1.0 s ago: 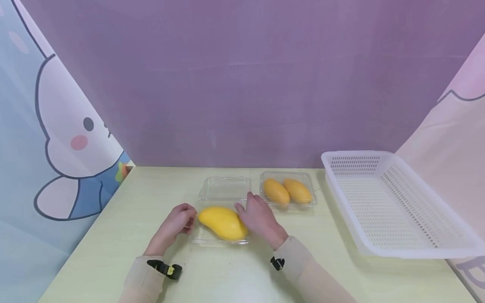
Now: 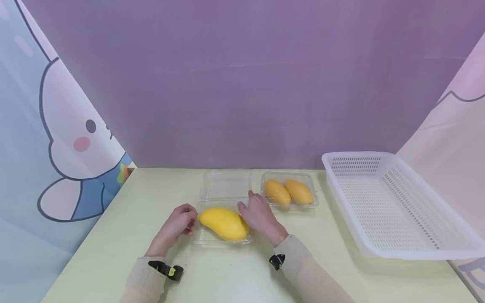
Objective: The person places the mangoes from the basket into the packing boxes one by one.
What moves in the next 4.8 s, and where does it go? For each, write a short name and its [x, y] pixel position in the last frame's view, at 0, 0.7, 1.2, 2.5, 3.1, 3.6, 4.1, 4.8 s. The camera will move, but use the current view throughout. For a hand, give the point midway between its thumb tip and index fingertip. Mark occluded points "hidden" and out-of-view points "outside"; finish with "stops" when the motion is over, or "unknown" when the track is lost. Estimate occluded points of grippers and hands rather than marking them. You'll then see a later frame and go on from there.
right hand: [243, 196] [245, 189] [247, 186] [250, 176] [249, 174] [249, 175] [251, 183] [252, 195]

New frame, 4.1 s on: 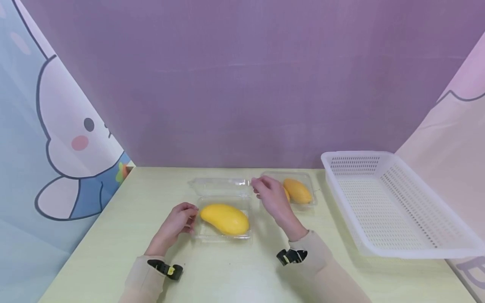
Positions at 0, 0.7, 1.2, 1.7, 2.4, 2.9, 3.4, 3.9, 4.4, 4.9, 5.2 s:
right hand: [250, 183] [251, 194] [252, 203] [251, 209] [249, 216] [249, 218] [250, 219] [250, 229] [248, 237] stops

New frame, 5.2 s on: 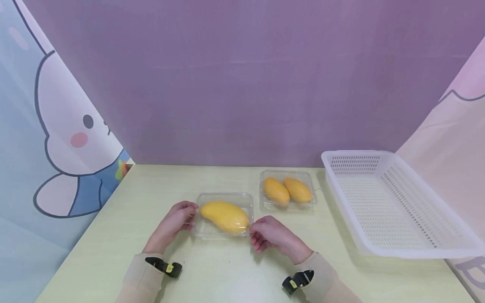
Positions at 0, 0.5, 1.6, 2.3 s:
large yellow mango: [225, 216] [225, 213] [227, 203] [226, 199]
clear plastic clamshell box: [224, 215] [224, 213] [226, 202] [225, 198]
right hand: [247, 236] [247, 232] [247, 219] [247, 216]

